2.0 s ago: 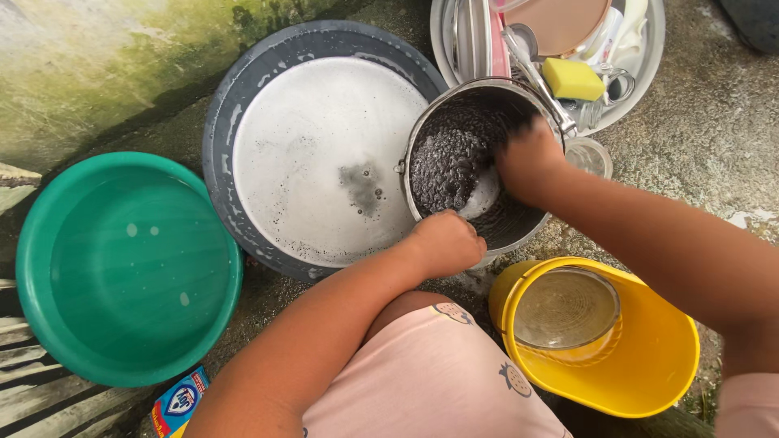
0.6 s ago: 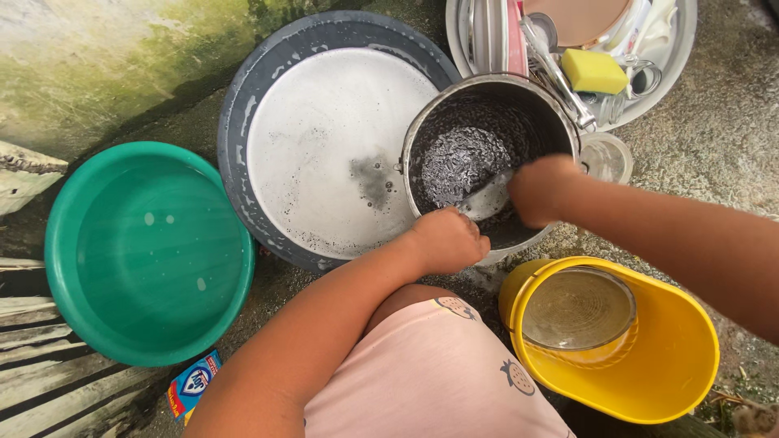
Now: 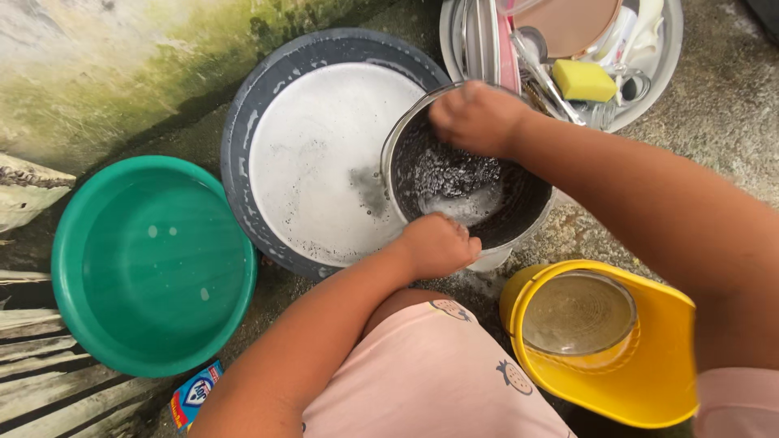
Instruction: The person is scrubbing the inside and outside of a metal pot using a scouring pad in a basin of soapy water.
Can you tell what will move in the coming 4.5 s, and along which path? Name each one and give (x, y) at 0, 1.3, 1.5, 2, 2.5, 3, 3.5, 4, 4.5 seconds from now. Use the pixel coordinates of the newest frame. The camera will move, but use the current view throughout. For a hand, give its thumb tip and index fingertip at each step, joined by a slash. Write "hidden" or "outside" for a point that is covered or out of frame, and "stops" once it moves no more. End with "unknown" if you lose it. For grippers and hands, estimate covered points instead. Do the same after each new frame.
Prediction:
metal pot with dark interior: (469, 168) (493, 173) (486, 176) (447, 170) (458, 174) (460, 167) (466, 170) (471, 170) (476, 172)
gray steel scouring pad: hidden hidden (496, 213) (509, 229) (524, 247) (539, 265) (478, 122) (491, 163) (458, 167)
left hand: (464, 254)/(452, 249) (457, 258)/(469, 227) (451, 260)/(454, 222) (440, 258)/(425, 248) (447, 254)/(441, 253) (449, 252)/(445, 251) (468, 263)/(451, 255) (457, 254)/(453, 253) (454, 256)/(450, 254)
right hand: (460, 135)/(459, 121) (452, 230)/(443, 219) (510, 238)/(500, 228) (537, 204)/(554, 180) (441, 228)/(436, 214) (542, 278)/(536, 265) (495, 162)/(496, 150) (511, 197)/(512, 185) (493, 213)/(492, 210)

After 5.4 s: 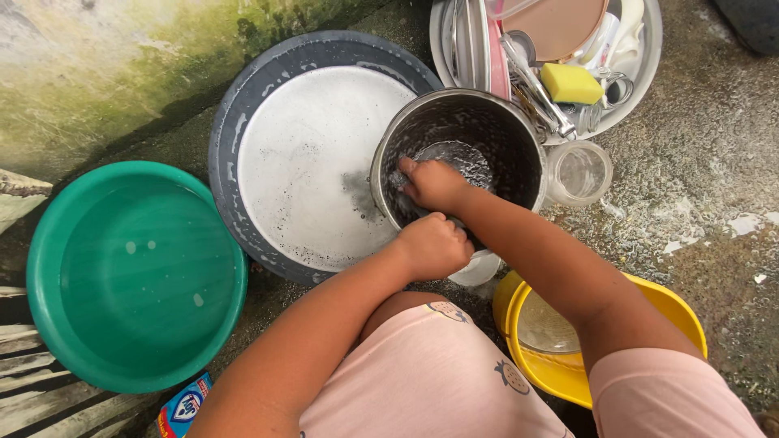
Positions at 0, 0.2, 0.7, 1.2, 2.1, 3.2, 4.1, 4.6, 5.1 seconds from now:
metal pot with dark interior: (459, 170) (470, 174) (465, 170) (456, 169) (470, 167) (471, 164) (480, 166) stops
gray steel scouring pad: (399, 178) (453, 126) (437, 136) (451, 138) (477, 141) (485, 136) (423, 173) (472, 141) (449, 136)
left hand: (455, 256)/(449, 256) (458, 256)/(451, 255) (460, 255)/(455, 254) (461, 250)/(455, 248) (464, 254)/(459, 253) (469, 250)/(464, 248) (472, 250)/(468, 246) (474, 251)/(468, 248) (473, 254)/(468, 254)
right hand: (406, 185)/(409, 167) (447, 137)/(458, 130) (442, 134)/(455, 130) (478, 220)/(471, 218) (479, 163)/(482, 158) (478, 154)/(474, 140) (430, 178)/(427, 162) (450, 183)/(461, 135) (450, 141)/(461, 134)

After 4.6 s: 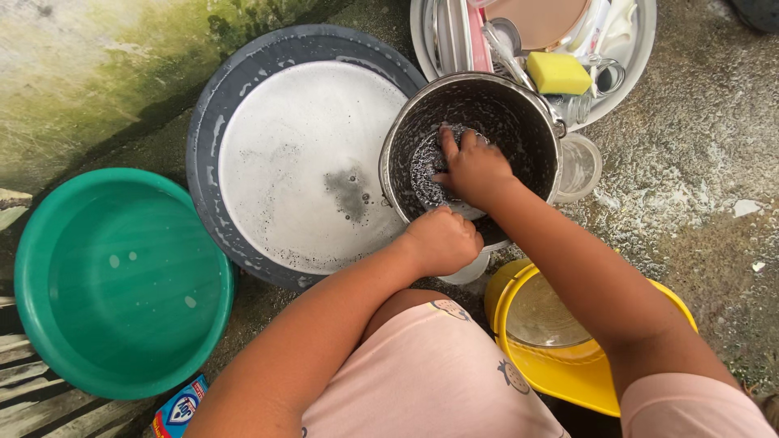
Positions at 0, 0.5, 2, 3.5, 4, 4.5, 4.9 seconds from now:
metal pot with dark interior: (470, 161) (473, 162) (469, 157) (454, 157) (465, 161) (469, 183) (482, 199)
gray steel scouring pad: (459, 135) (436, 130) (450, 164) (446, 160) (461, 147) (458, 151) (428, 215)
left hand: (465, 248)/(458, 245) (464, 251)/(459, 251) (466, 245)/(460, 243) (485, 233)/(469, 209) (388, 141)/(387, 93) (391, 184)/(381, 131) (412, 189)/(402, 151)
right hand: (439, 179)/(448, 129) (437, 136)/(448, 128) (464, 169)/(455, 151) (467, 173)/(461, 156) (471, 151)/(466, 136) (468, 156)/(469, 139) (428, 215)/(422, 199)

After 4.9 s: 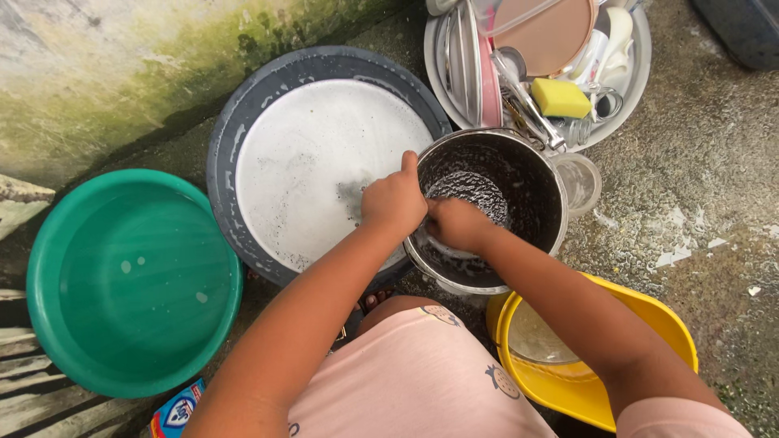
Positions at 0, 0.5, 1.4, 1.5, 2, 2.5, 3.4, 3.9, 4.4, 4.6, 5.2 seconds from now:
metal pot with dark interior: (484, 211) (483, 201) (481, 193) (480, 198) (486, 198) (474, 171) stops
gray steel scouring pad: (431, 224) (425, 195) hidden hidden hidden (465, 175) (466, 168) (468, 170) stops
left hand: (417, 198)/(408, 162) (409, 176)/(399, 162) (406, 177)/(397, 159) (406, 179)/(396, 159) (410, 179)/(405, 156) (399, 164)/(388, 150) (404, 140)/(392, 110) (401, 142)/(391, 121) (399, 150)/(389, 120) stops
right hand: (431, 224)/(425, 209) (425, 202)/(425, 187) (435, 192)/(425, 182) (454, 173)/(448, 165) (464, 170)/(467, 160) (474, 189)/(467, 181) (468, 183)/(471, 162) stops

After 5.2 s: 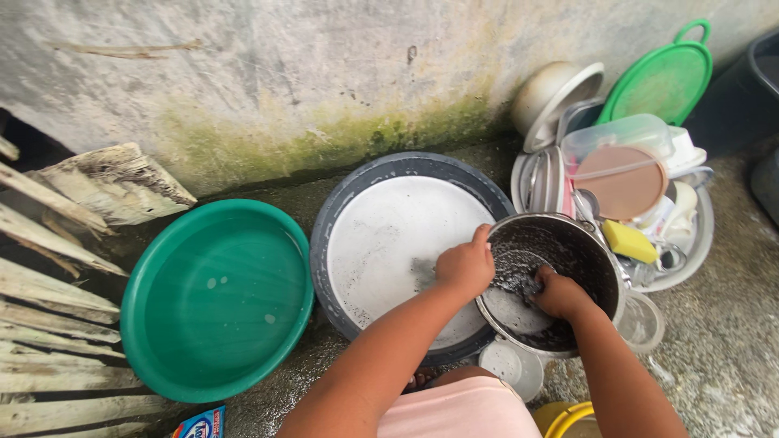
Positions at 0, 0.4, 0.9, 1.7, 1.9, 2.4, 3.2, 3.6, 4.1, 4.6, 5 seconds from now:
metal pot with dark interior: (548, 285) (551, 285) (548, 288) (547, 287) (544, 284) (542, 280) (486, 253) (430, 223) (387, 174) (501, 244) (536, 287)
gray steel scouring pad: (534, 286) (535, 284) (530, 287) (538, 283) (591, 302) (542, 330) (494, 357) (490, 361) (488, 358) (487, 356) (509, 329)
left hand: (487, 247)/(485, 226) (489, 248)/(487, 226) (487, 251)/(484, 226) (481, 262)/(484, 232) (479, 265)/(480, 235) (479, 262)/(480, 233) (434, 271)/(434, 267) (418, 202)/(432, 155) (393, 176)/(409, 141) (438, 239)/(445, 208) (471, 285)/(469, 250)
right hand: (531, 300)/(539, 280) (531, 299)/(540, 277) (530, 299)/(537, 280) (542, 295)/(545, 277) (587, 323)/(593, 301) (495, 377)/(499, 368) (498, 366)/(497, 352) (495, 367)/(495, 353) (497, 365)/(499, 351) (490, 363)/(501, 340) (508, 371)/(509, 356)

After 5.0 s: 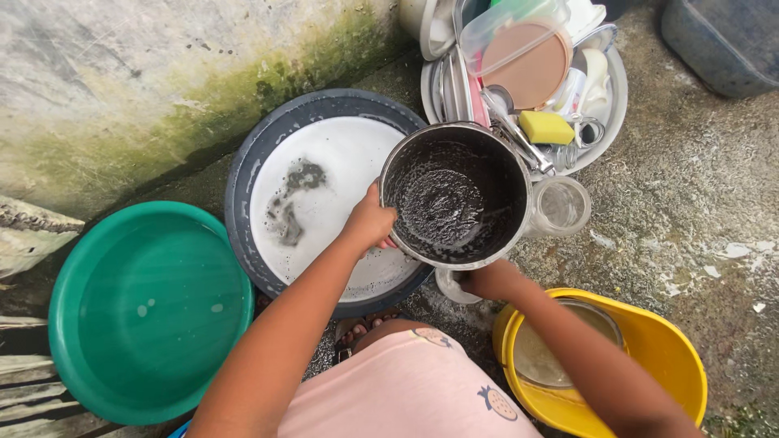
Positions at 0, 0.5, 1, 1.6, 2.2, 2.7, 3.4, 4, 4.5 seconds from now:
metal pot with dark interior: (455, 195) (448, 192) (449, 205) (476, 212) (479, 215) (482, 216) (477, 219) (478, 216) (461, 215)
gray steel scouring pad: (454, 243) (466, 174) (449, 185) (417, 212) (437, 183) (457, 179) (425, 228) (441, 214) (455, 203)
left hand: (391, 214)/(383, 180) (391, 193)/(377, 211) (393, 191)/(368, 161) (406, 220)/(394, 181) (408, 219)/(399, 181) (409, 218)/(401, 182) (408, 218)/(397, 181) (410, 221)/(400, 188) (391, 213)/(384, 182)
right hand: (459, 282)/(459, 268) (466, 191)/(471, 158) (456, 195)/(462, 178) (416, 218)/(420, 205) (434, 186)/(442, 180) (453, 177)/(465, 176) (440, 232)/(431, 217) (479, 202)/(484, 188) (451, 223)/(453, 210)

